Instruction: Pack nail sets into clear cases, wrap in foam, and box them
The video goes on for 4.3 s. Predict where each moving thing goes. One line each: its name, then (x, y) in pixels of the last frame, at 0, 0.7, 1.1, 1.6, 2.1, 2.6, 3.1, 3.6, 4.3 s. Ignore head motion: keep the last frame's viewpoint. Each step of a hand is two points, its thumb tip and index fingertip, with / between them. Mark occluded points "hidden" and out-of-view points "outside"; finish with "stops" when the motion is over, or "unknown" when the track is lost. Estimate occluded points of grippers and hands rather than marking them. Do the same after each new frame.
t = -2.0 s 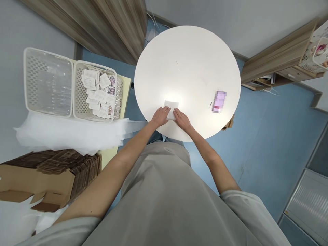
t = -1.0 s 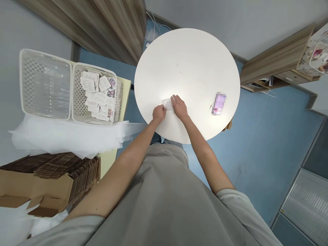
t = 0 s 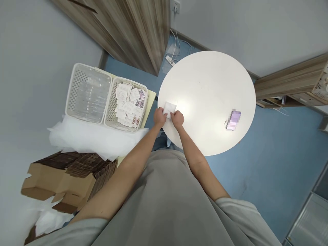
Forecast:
brown cardboard mailer box: (59, 186) (59, 186) (59, 186) (59, 186) (60, 187) (63, 184) outside (68, 199) (203, 130)
left hand: (166, 114)/(164, 111) (159, 145)/(158, 142) (149, 153)/(149, 148) (95, 189)/(93, 184) (88, 188)/(95, 182) (86, 194)/(93, 186) outside (90, 222)/(96, 224) (194, 142)/(202, 140)
right hand: (171, 112)/(173, 114) (178, 135)/(180, 135) (170, 144)/(172, 143) (129, 171)/(132, 168) (102, 191)/(96, 181) (110, 183)/(110, 176) (98, 192)/(103, 185) (115, 222)/(136, 195) (217, 143)/(214, 146)

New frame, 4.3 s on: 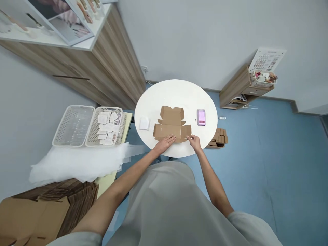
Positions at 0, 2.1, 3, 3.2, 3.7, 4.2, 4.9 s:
left hand: (169, 142)/(177, 139) (163, 139)/(165, 132) (166, 139)/(163, 138) (164, 139)/(163, 138) (162, 140)/(162, 139) stops
right hand: (186, 134)/(187, 139) (173, 145)/(178, 130) (174, 144)/(178, 130) (173, 146)/(178, 130) (178, 140)/(182, 129) (186, 139)/(186, 140) (179, 138)/(179, 140)

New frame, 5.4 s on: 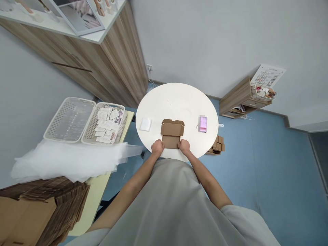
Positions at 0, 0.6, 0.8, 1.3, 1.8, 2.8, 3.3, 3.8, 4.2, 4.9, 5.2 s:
white foam-wrapped nail case: (146, 124) (145, 123) (146, 123) (151, 132) (168, 144) (174, 139) (177, 138) (177, 138) (177, 138) hidden hidden
left hand: (162, 144)/(161, 144) (147, 128)/(139, 127) (148, 129)/(140, 126) (148, 137)/(143, 134) (162, 148)/(160, 143) (166, 142)/(167, 139) (163, 130)/(157, 124) (167, 127)/(164, 121) (165, 130)/(165, 126) (163, 142)/(164, 137) (163, 143)/(164, 138)
right hand: (180, 143)/(180, 144) (185, 145)/(185, 151) (187, 146)/(187, 152) (181, 141)/(180, 144) (167, 147)/(168, 142) (173, 143)/(174, 143) (182, 131)/(187, 128) (181, 128)/(185, 123) (183, 132)/(183, 129) (176, 147)/(177, 146) (179, 148)/(178, 148)

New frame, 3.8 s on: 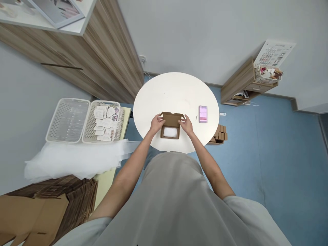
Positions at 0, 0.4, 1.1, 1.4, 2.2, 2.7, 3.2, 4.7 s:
brown cardboard mailer box: (171, 126) (171, 126) (171, 131) (172, 132) (172, 133) (173, 135) (173, 137) (181, 152)
left hand: (165, 121)/(161, 114) (163, 124)/(162, 119) (163, 135)/(164, 131) (163, 137)/(164, 131) (164, 136)/(163, 133) (164, 137)/(163, 133) (164, 139)/(164, 135) (174, 155)/(169, 156)
right hand: (179, 120)/(184, 114) (182, 123)/(182, 121) (176, 140)/(177, 139) (180, 140)/(178, 140) (181, 137)/(180, 139) (183, 136)/(182, 133) (182, 136)/(182, 134) (189, 155)/(190, 155)

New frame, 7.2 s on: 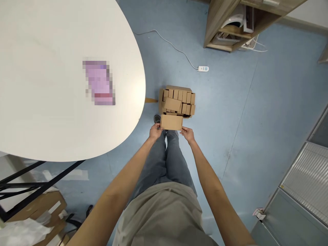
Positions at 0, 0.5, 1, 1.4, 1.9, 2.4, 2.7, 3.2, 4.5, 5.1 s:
brown cardboard mailer box: (172, 122) (171, 117) (170, 110) (172, 106) (170, 106) (170, 106) (170, 106) hidden hidden hidden
left hand: (165, 127)/(163, 124) (164, 122)/(164, 120) (163, 114)/(164, 111) (168, 113)/(165, 110) (171, 122)/(170, 122) (138, 164)/(144, 155) (39, 239)/(71, 206) outside unknown
right hand: (179, 128)/(180, 127) (178, 124)/(177, 122) (178, 116)/(177, 114) (177, 113)/(177, 112) (180, 122)/(181, 123) (164, 151)/(167, 143) (79, 213)/(110, 187) outside outside outside

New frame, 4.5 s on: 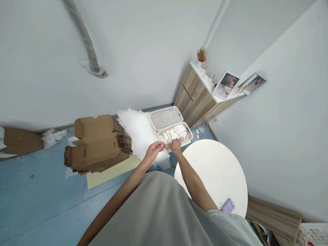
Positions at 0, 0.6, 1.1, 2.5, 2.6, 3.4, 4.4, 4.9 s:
clear case of press-on nails: hidden hidden (168, 142) (200, 164) (201, 164) (198, 164) (190, 165) (194, 164)
left hand: (165, 143)/(165, 145) (156, 138)/(157, 140) (156, 140)/(157, 142) (200, 162)/(196, 161) (201, 162)/(196, 161) (197, 166)/(193, 160) (196, 168)/(192, 165) (192, 162)/(190, 158)
right hand: (171, 144)/(172, 143) (167, 145)/(170, 144) (170, 145)/(169, 144) (205, 167)/(202, 169) (206, 168)/(206, 168) (204, 167)/(200, 168) (193, 168)/(192, 166) (197, 167)/(195, 169)

